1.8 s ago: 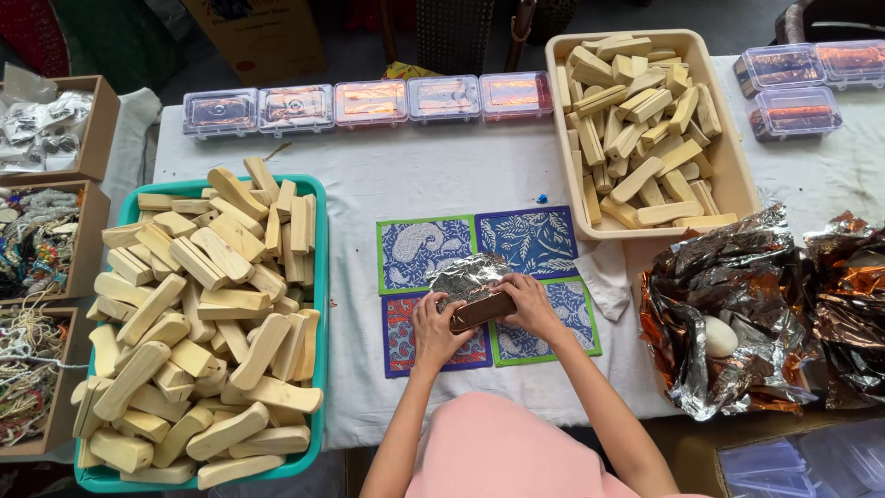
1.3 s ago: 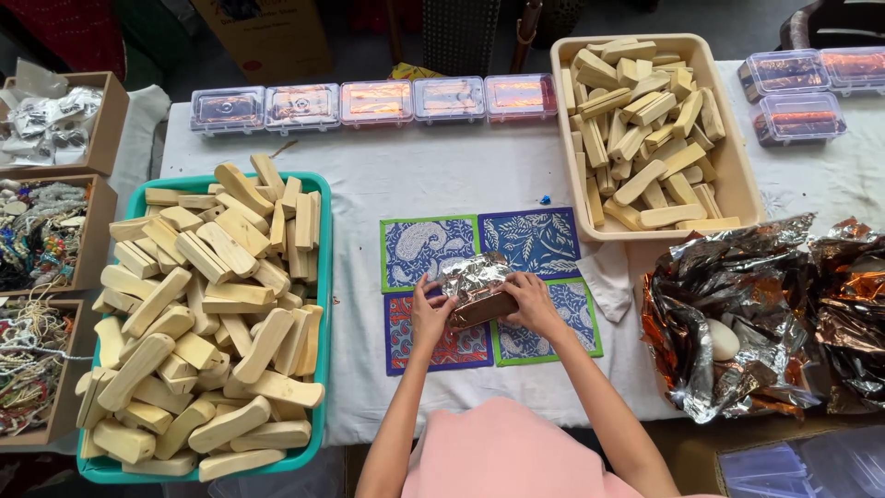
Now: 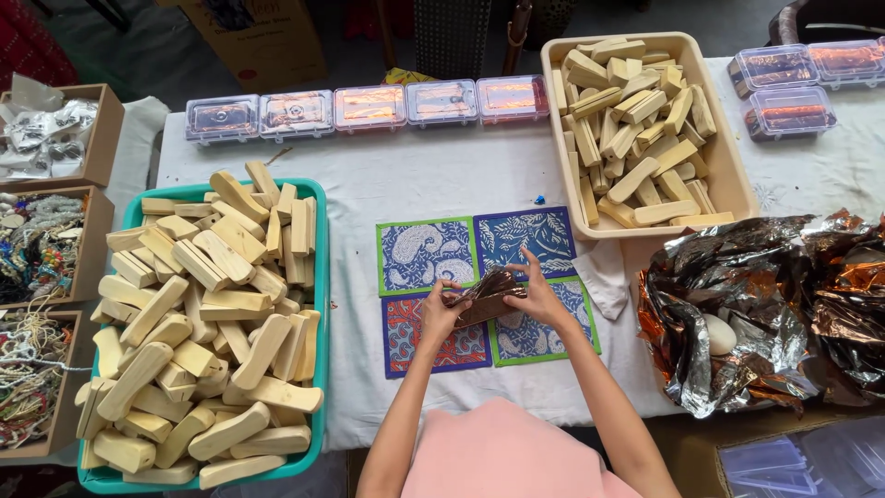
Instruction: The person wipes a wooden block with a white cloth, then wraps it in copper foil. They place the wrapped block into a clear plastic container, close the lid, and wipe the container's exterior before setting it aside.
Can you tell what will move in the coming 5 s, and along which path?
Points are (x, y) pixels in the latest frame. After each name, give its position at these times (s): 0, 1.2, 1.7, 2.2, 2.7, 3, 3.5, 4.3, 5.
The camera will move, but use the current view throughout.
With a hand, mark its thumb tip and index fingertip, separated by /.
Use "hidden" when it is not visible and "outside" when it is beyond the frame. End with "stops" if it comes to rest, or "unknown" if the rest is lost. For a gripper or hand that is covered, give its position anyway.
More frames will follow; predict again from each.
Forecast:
left hand: (470, 302)/(457, 288) (466, 321)/(475, 308) (465, 307)/(469, 295) (459, 306)/(455, 287) (471, 300)/(472, 284) (467, 298)/(471, 283) (472, 303)/(471, 289) (472, 320)/(471, 293) (472, 320)/(472, 292)
right hand: (504, 300)/(523, 244) (511, 308)/(499, 289) (508, 300)/(499, 288) (507, 291)/(501, 282) (501, 285)/(500, 279) (500, 298)/(499, 279) (500, 299)/(499, 281) (497, 294)/(502, 287) (546, 260)/(549, 253)

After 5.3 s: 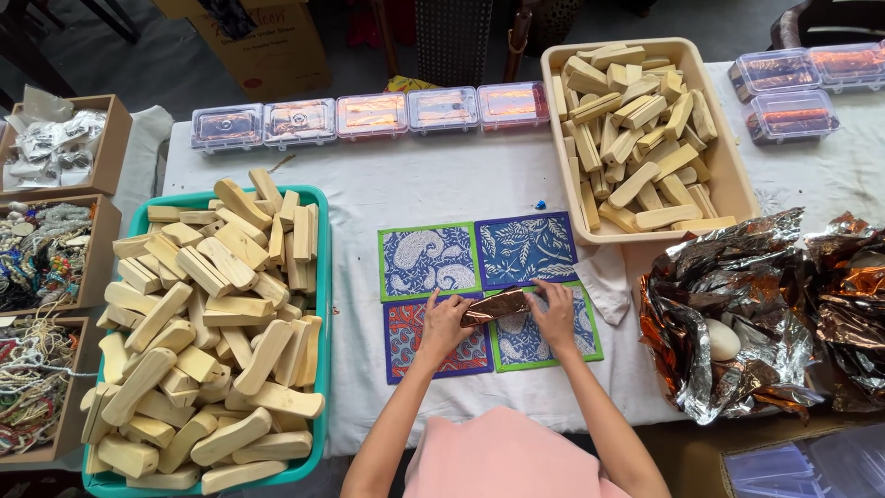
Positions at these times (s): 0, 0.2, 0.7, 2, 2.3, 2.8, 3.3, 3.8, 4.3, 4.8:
copper foil-wrapped block: (495, 307) (489, 305) (410, 235) (385, 238) stops
white cloth: (606, 281) (606, 281) (606, 281) (606, 281) (606, 281) (533, 294) (510, 314) stops
left hand: (474, 324)/(472, 300) (472, 326)/(466, 301) (409, 259)/(391, 242) (486, 338)/(473, 310) (485, 339)/(474, 314) (494, 324)/(479, 301) (496, 320)/(489, 306) (490, 312)/(486, 303) stops
right hand: (527, 295)/(534, 278) (525, 293)/(531, 279) (524, 294)/(531, 279) (522, 299)/(530, 279) (564, 289)/(582, 273) (535, 303)/(548, 267) (556, 273)/(567, 248) (615, 216)/(657, 186) (621, 220)/(652, 204) (604, 214)/(614, 180)

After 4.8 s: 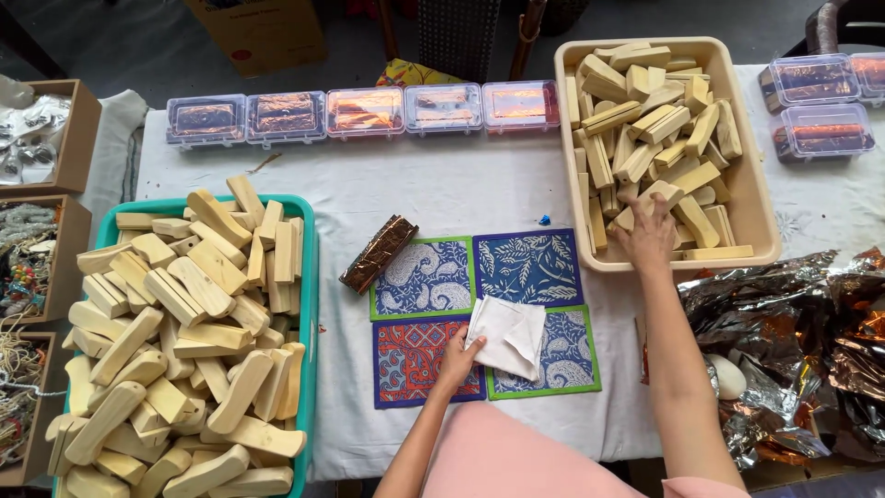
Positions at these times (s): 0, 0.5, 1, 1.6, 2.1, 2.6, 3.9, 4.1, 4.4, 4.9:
white cloth: (506, 336) (506, 335) (504, 334) (479, 343) (457, 374) (435, 328) (529, 346) (533, 345) (514, 339) (502, 327)
pale wooden block: (642, 206) (652, 197) (645, 202) (485, 306) (462, 334) (477, 329) (464, 307) (447, 299) (511, 347) (499, 343)
pale wooden block: hidden hidden hidden (504, 338) (486, 391) (445, 414) stops
left hand: (484, 337)/(483, 331) (484, 336)/(481, 328) (482, 333)/(481, 325) (471, 346)/(470, 339) (445, 370)/(446, 361) (445, 369)/(453, 338) (472, 339)/(468, 307) (457, 328)/(448, 303) (510, 390)/(506, 360) (500, 377)/(480, 354)
right hand: (612, 235)/(625, 200) (629, 227)/(634, 217) (638, 232)/(642, 206) (493, 332)/(497, 308) (488, 344)/(486, 305) (506, 327)/(490, 315) (554, 344)/(528, 326) (556, 341)/(529, 325) (530, 340)/(513, 325) (520, 316)/(502, 308)

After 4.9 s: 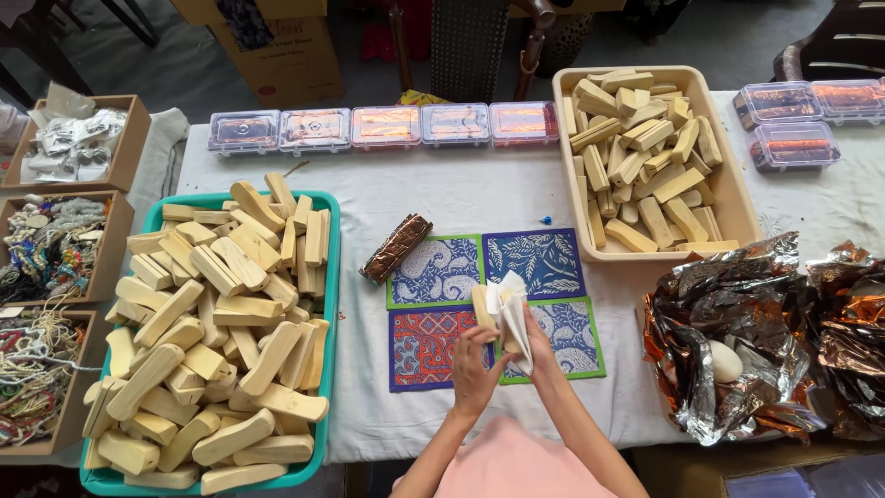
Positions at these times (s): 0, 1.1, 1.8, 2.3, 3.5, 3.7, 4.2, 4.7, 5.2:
white cloth: (512, 317) (510, 332) (531, 322) (501, 323) (501, 327) (494, 336) (529, 318) (495, 320) (509, 321)
pale wooden block: (509, 329) (505, 321) (507, 335) (492, 327) (490, 321) (489, 330) (507, 340) (490, 326) (485, 311)
left hand: (512, 356)/(494, 333) (514, 353)/(482, 312) (496, 339)/(496, 330) (513, 361)/(473, 311) (505, 354)/(471, 313) (497, 351)/(458, 307) (493, 342)/(492, 326) (509, 356)/(467, 309) (475, 318)/(459, 291)
right hand: (528, 307)/(511, 301) (520, 317)/(497, 315) (545, 310)/(537, 306) (514, 317)/(501, 308) (514, 321)/(498, 318) (502, 321)/(493, 314) (539, 310)/(531, 305) (510, 316)/(496, 308) (517, 315)/(509, 315)

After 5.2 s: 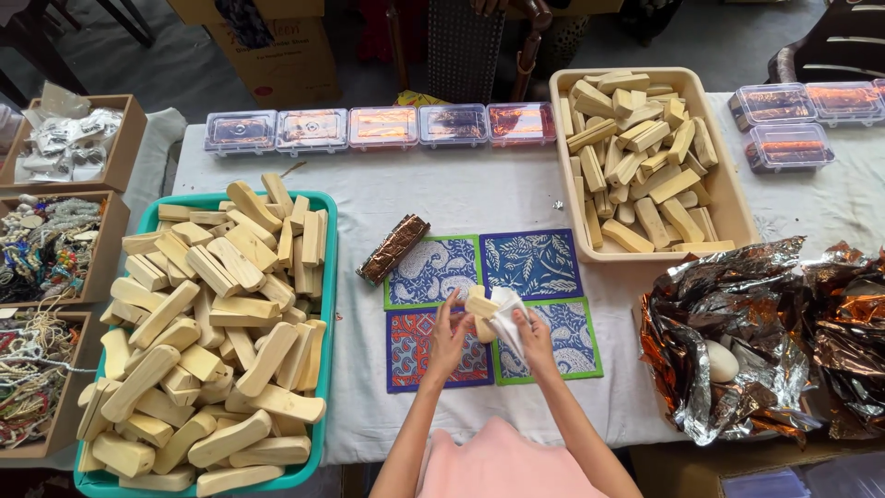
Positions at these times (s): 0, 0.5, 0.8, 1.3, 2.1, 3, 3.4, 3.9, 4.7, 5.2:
white cloth: (507, 318) (485, 311) (485, 313) (518, 300) (501, 296) (485, 302) (504, 303) (505, 311) (524, 322) (498, 342)
pale wooden block: (484, 308) (483, 312) (469, 306) (519, 325) hidden (504, 287) stops
pale wooden block: (483, 324) (483, 324) (483, 324) (483, 324) (484, 306) (509, 314) (521, 322) (506, 329) (469, 340) (461, 338)
left hand: (474, 316)/(457, 288) (500, 341)/(460, 300) (496, 336)/(445, 292) (520, 356)/(520, 337) (498, 346)/(490, 317) (506, 337)/(500, 312) (515, 353)/(506, 323) (503, 353)/(480, 319) (462, 362)/(452, 344) (474, 364)/(454, 337)
right hand: (515, 312)/(508, 312) (497, 303)/(490, 295) (493, 307)/(482, 309) (535, 303)/(516, 297) (509, 310)/(508, 288) (517, 305)/(494, 300) (527, 304)/(510, 298) (523, 309)/(499, 306) (554, 319)/(533, 305) (519, 337)/(493, 327)

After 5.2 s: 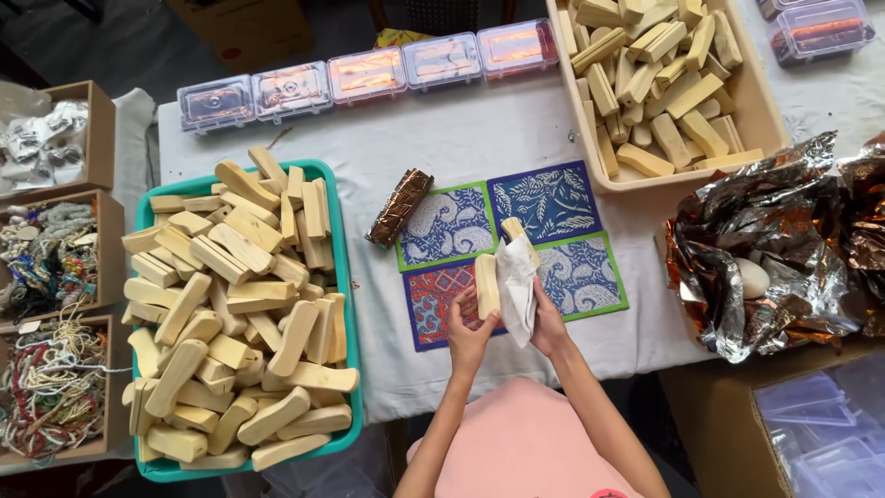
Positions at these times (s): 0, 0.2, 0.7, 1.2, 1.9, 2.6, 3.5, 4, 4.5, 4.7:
white cloth: (517, 286) (521, 286) (534, 286) (530, 289) (521, 273) (518, 293) (516, 277) (544, 269) (519, 275) (510, 285)
pale wooden block: (487, 286) (489, 283) (503, 279) (514, 281) (515, 281) (500, 291) (497, 276) (529, 291) (518, 284) (499, 262)
left hand: (497, 311)/(473, 288) (500, 309)/(476, 285) (512, 308)/(488, 284) (518, 308)/(501, 277) (530, 309)/(507, 272) (486, 288)/(488, 275) (512, 291)/(468, 264) (507, 295)/(504, 277) (530, 306)/(480, 266) (519, 302)/(465, 268)
right hand: (538, 279)/(510, 273) (547, 278)/(519, 269) (552, 280)/(529, 269) (540, 276)/(514, 269) (531, 265)/(518, 263) (517, 286)/(513, 285) (522, 271)/(514, 276) (552, 256)/(544, 256) (534, 268)/(523, 264) (520, 272)/(507, 272)

